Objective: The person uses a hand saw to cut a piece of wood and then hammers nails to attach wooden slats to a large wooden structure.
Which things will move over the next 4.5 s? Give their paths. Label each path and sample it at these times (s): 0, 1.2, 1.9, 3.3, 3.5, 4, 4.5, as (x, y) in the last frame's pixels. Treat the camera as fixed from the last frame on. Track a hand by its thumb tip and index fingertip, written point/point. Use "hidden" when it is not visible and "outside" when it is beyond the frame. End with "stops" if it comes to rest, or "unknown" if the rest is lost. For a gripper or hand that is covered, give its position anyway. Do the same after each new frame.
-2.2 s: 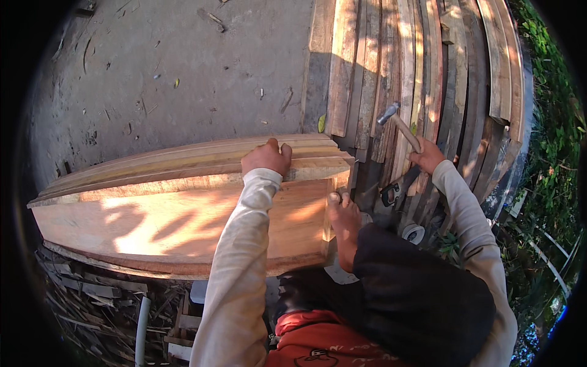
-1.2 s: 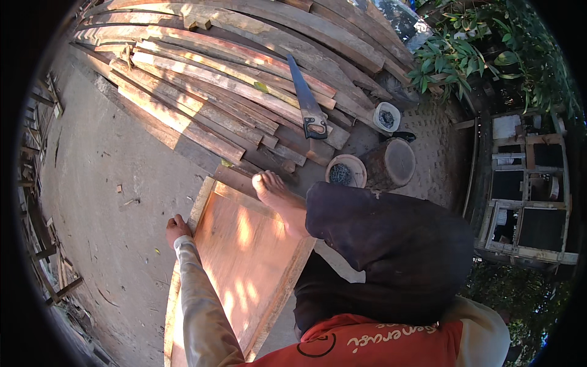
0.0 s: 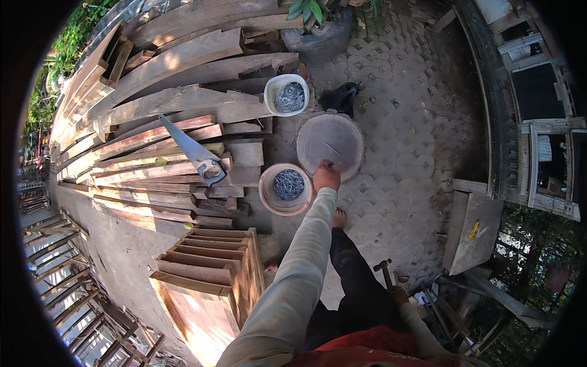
hammer with wooden handle: (387, 278) (336, 340) outside (231, 338) (230, 329) (238, 332) (264, 341)
steel nail: (332, 149) (226, 349) hidden (145, 300) (152, 275) (203, 288) (252, 294)
left hand: (344, 165)/(334, 165) (229, 356)/(230, 354) outside (140, 304)/(141, 301) (149, 284)/(153, 280) (230, 307)/(234, 299) (252, 308)/(253, 305)
right hand: (387, 290)/(391, 289) (329, 349)/(332, 347) outside (231, 345)/(231, 342) (225, 336)/(225, 333) (233, 339)/(235, 338) (257, 349)/(258, 344)

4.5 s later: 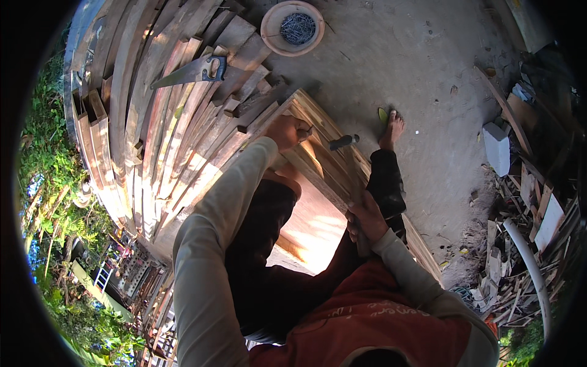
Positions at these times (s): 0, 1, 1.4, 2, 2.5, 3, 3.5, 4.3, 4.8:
hammer with wooden handle: (355, 182) (377, 135) (351, 157) (401, 122) (414, 126) (434, 116) (458, 112) (349, 135) (411, 105)
steel nail: (308, 129) (306, 131) (307, 135) (303, 129) (295, 144) stops
left hand: (306, 135)/(307, 133) (308, 132)/(310, 128) (311, 133)/(313, 131) (309, 131)/(309, 126) (289, 139)/(288, 127) (280, 164)/(263, 154) (273, 171)/(262, 160) (264, 174)/(254, 164) (267, 170)/(252, 159)
right hand: (350, 204)/(351, 197) (367, 161)/(369, 157) (351, 180)/(352, 172) (393, 141)/(394, 132) (405, 147)/(405, 143) (421, 132)/(419, 135) (442, 118)/(436, 127) (346, 160)/(347, 170) (397, 129)/(399, 141)

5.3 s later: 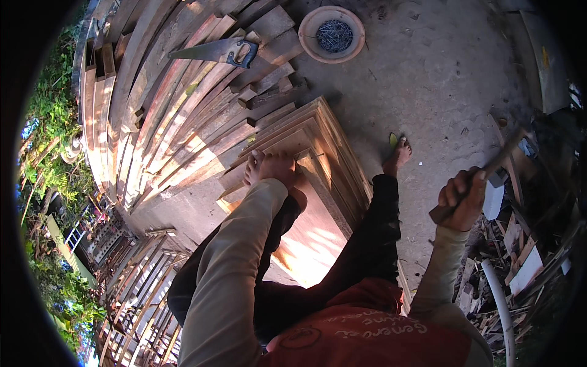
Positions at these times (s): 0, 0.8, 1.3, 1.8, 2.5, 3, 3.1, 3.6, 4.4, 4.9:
hammer with wooden handle: (493, 165) (419, 174) (456, 155) (486, 154) (349, 197) (382, 174) (445, 140) (411, 154) (449, 182) (466, 196)
left hand: (296, 172)/(286, 159) (297, 175)/(283, 162) (291, 172)/(283, 166) (288, 165)/(281, 157) (288, 165)/(279, 158) (287, 166)/(280, 158) (284, 168)/(278, 161) (270, 156)/(263, 151) (331, 274)/(312, 260) (441, 349)/(438, 339)
right hand: (482, 172)/(470, 174) (412, 198)/(404, 206) (443, 183)/(433, 191) (476, 164)/(463, 170) (355, 217)/(357, 223) (381, 204)/(378, 209) (430, 162)/(418, 159) (370, 179)/(368, 181) (466, 293)/(466, 297) (467, 244)/(470, 238)

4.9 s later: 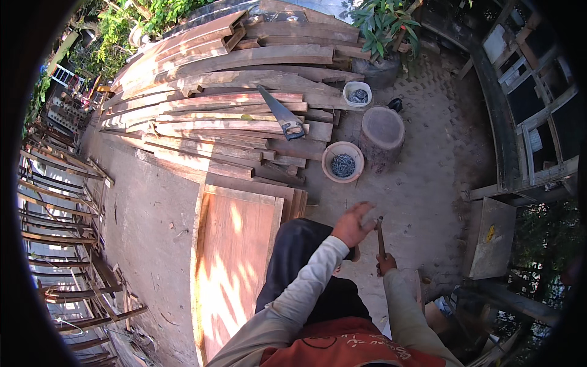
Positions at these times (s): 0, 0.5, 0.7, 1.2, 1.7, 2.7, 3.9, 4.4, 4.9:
hammer with wooden handle: (381, 242) (391, 184) (404, 147) (403, 142) (407, 147) stops
hand saw: (283, 115) (283, 115) (283, 115) (283, 115) (283, 115) (283, 115) (227, 254) (235, 261) (235, 261)
long pinkish wooden beam: (216, 125) (216, 125) (216, 125) (216, 125) (216, 125) (216, 125) (216, 125) (233, 124) (234, 120)
left hand: (373, 224)/(373, 205) (248, 183)/(231, 189) (256, 171)/(238, 177) (251, 164)/(241, 166) (242, 164)/(233, 167) (234, 156)/(227, 159) (233, 166)/(226, 168) (235, 156)/(228, 158) (235, 149)/(227, 150)
right hand: (377, 255)/(379, 257) (384, 181)/(385, 179) (388, 141)/(392, 139) (377, 146)/(385, 142) (308, 158)/(310, 157) (279, 117)/(284, 117) (221, 197)/(222, 196) (281, 124)/(286, 115) (279, 119)/(284, 114)

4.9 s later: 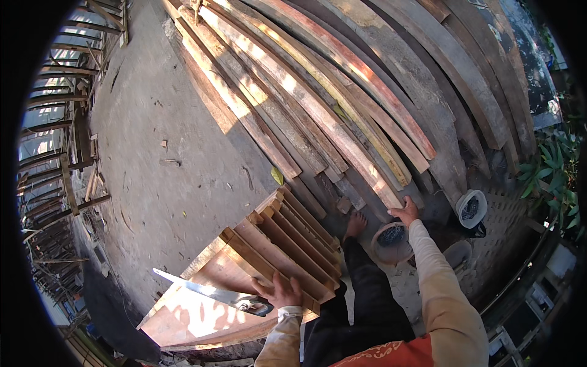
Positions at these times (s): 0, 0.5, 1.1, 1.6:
long pinkish wooden beam: (315, 106) (278, 124) (257, 283) (272, 307)
left hand: (292, 280)/(275, 271) (285, 301)/(267, 294) outside/(258, 357) outside
right hand: (390, 211)/(401, 197) (365, 259)/(378, 241) outside outside

